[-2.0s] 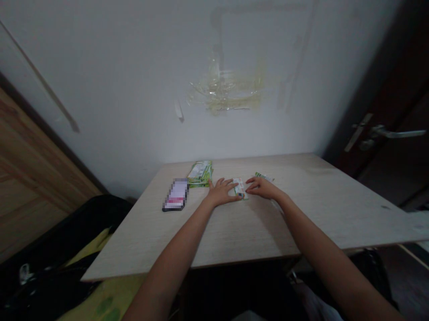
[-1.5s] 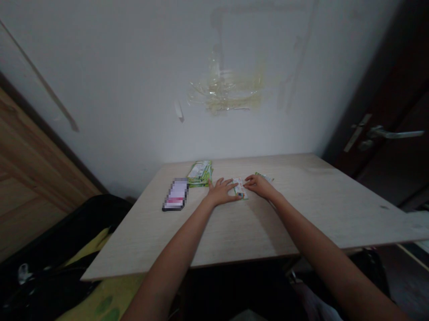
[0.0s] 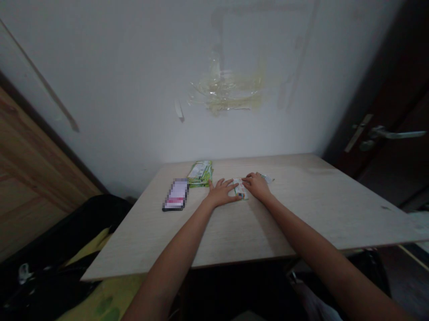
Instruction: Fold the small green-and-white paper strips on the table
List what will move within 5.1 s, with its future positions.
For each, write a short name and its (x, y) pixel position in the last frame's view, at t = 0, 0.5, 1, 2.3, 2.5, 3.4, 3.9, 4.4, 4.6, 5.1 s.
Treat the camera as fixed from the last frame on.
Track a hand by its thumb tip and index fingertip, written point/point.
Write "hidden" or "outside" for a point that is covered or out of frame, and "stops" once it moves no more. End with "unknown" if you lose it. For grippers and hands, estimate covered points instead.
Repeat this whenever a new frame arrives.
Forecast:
right hand: (244, 182)/(243, 180) (244, 185)/(243, 182) (246, 190)/(243, 186) (245, 194)/(244, 186) (247, 196)/(244, 187) (248, 190)/(245, 190) (246, 186)/(244, 187) (243, 182)/(241, 181) stops

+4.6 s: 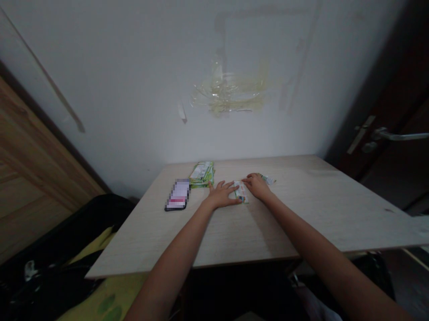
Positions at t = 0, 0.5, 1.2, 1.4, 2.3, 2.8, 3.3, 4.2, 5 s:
green-and-white paper packet: (240, 192) (239, 191) (239, 191) (239, 191) (238, 192) (239, 192) (239, 192) (239, 192) (232, 187)
right hand: (244, 182)/(242, 181) (245, 185)/(243, 182) (246, 190)/(243, 184) (246, 192)/(243, 184) (249, 204)/(243, 185) (248, 192)/(246, 190) (247, 188)/(245, 188) (245, 184)/(242, 181) (243, 193)/(240, 187)

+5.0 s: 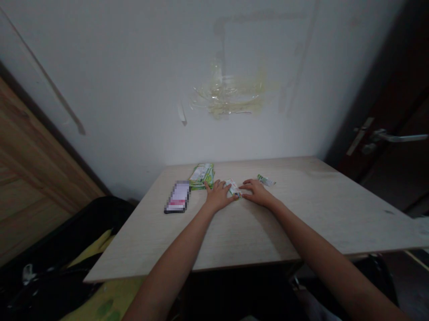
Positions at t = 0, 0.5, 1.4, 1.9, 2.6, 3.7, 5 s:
left hand: (239, 197)/(232, 186) (237, 196)/(231, 185) (236, 195)/(232, 188) (236, 195)/(231, 187) (236, 195)/(232, 187) (239, 201)/(235, 189) (232, 190)/(230, 178)
right hand: (243, 195)/(240, 189) (242, 196)/(240, 193) (241, 196)/(239, 194) (242, 192)/(242, 193) (248, 189)/(242, 178) (245, 196)/(241, 189) (245, 189)/(245, 181)

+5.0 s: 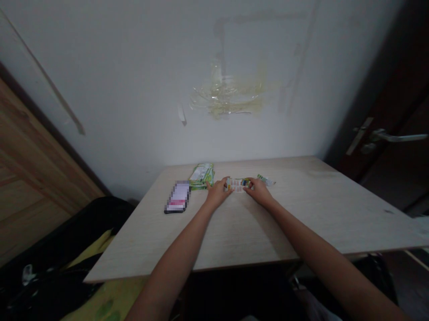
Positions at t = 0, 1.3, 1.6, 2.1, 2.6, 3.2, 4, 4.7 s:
left hand: (232, 190)/(230, 178) (236, 191)/(233, 189) (236, 191)/(233, 188) (232, 191)/(233, 187) (228, 192)/(233, 188) (232, 194)/(232, 188) (232, 194)/(233, 191) (233, 193)/(232, 193)
right hand: (245, 189)/(245, 181) (240, 191)/(240, 188) (239, 191)/(240, 187) (243, 191)/(240, 187) (248, 192)/(241, 188) (246, 193)/(241, 189) stops

